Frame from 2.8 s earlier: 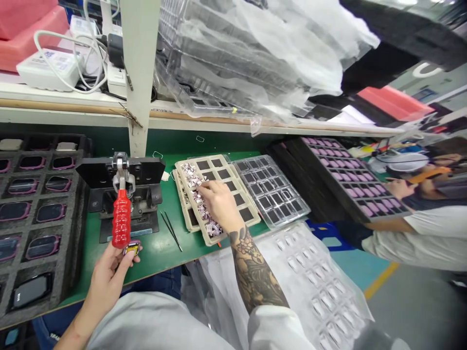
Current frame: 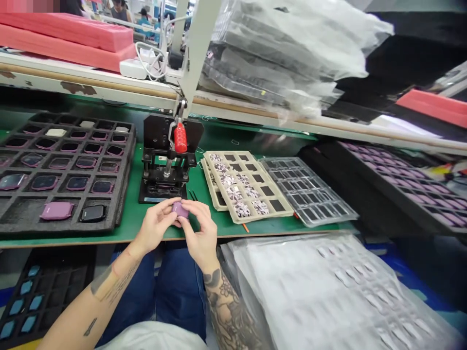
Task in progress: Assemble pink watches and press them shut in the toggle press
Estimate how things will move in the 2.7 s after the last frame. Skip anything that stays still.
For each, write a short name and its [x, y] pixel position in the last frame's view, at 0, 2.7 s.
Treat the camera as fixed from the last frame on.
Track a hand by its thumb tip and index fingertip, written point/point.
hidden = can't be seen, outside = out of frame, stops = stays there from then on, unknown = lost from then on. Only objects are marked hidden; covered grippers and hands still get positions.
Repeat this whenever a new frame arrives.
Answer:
pink watch body: [179, 209] [169, 200]
pink watch back cover: [181, 210] [169, 200]
left hand: [181, 213]/[182, 200] [169, 207]/[168, 195]
right hand: [183, 217]/[182, 208] [182, 194]/[182, 180]

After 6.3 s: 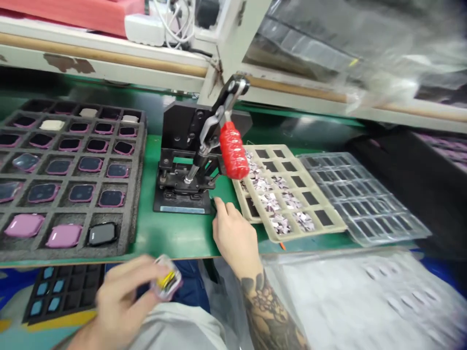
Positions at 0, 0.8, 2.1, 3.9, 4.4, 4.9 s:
black tweezers: [221, 214] [235, 228] [217, 227] [221, 211] stops
pink watch body: [166, 278] [180, 220] [178, 221] [176, 227] stops
left hand: [175, 280]/[180, 260] [183, 220]/[181, 206] [182, 223]/[181, 209] [180, 228]/[181, 220] [182, 226]/[182, 219] [184, 228]/[177, 211]
right hand: [219, 216]/[216, 200] [211, 226]/[206, 218] [208, 231]/[202, 226] [235, 163]/[230, 165] unknown

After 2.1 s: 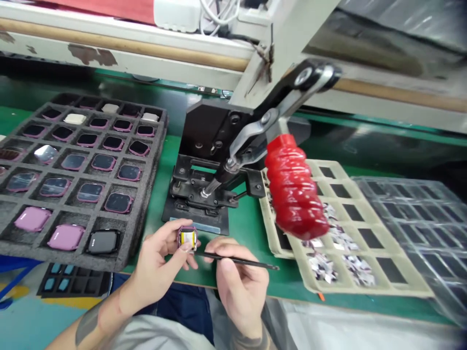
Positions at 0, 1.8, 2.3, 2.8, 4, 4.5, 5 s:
black tweezers: [237, 261] [242, 234] stops
pink watch body: [188, 238] [185, 244] [187, 243] [186, 242] [180, 238] [175, 233] [175, 232]
left hand: [191, 242]/[192, 223] [188, 247]/[191, 236] [191, 248]/[193, 236] [193, 250]/[187, 223] [184, 238]/[187, 222] [178, 235]/[179, 224] [177, 234]/[178, 227]
right hand: [223, 260]/[217, 253] [268, 177]/[261, 179] unknown

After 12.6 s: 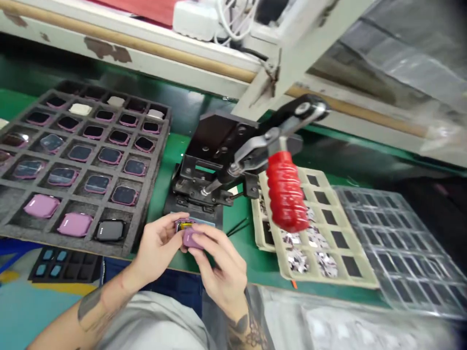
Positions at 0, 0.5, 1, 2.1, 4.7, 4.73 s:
pink watch back cover: [193, 238] [190, 232] [189, 228] [187, 230] hidden hidden
pink watch body: hidden hidden hidden hidden [163, 269] [172, 258]
left hand: [190, 229]/[190, 216] [190, 236]/[192, 229] [189, 233]/[190, 215] [186, 236]/[192, 216] [166, 273]/[160, 232] [173, 263]/[168, 229]
right hand: [195, 245]/[191, 235] [198, 234]/[194, 225] [284, 254]/[293, 194] [206, 212]/[198, 194] [233, 238]/[227, 229] [233, 238]/[226, 229]

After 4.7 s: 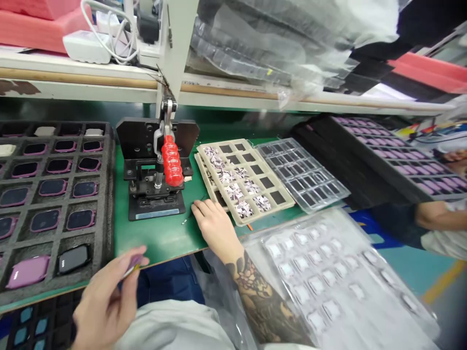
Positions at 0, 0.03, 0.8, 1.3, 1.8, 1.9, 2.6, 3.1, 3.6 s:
black tweezers: hidden hidden [181, 225] [184, 224] [227, 218] [260, 195] [200, 211] stops
pink watch body: [134, 263] [141, 251] [153, 226] [150, 225] [146, 222] [149, 223] [150, 227] stops
left hand: [137, 264]/[124, 235] [142, 254]/[132, 229] [157, 228]/[155, 211] [153, 225]/[151, 209] [149, 222]/[144, 208] [151, 224]/[145, 209] [153, 230]/[150, 219] stops
right hand: [197, 214]/[191, 209] [196, 215]/[190, 211] [173, 227]/[176, 224] [184, 225]/[183, 222] [225, 210]/[223, 216] [238, 192]/[241, 188] [217, 158]/[215, 157] [214, 163]/[215, 164] [216, 161]/[213, 160]

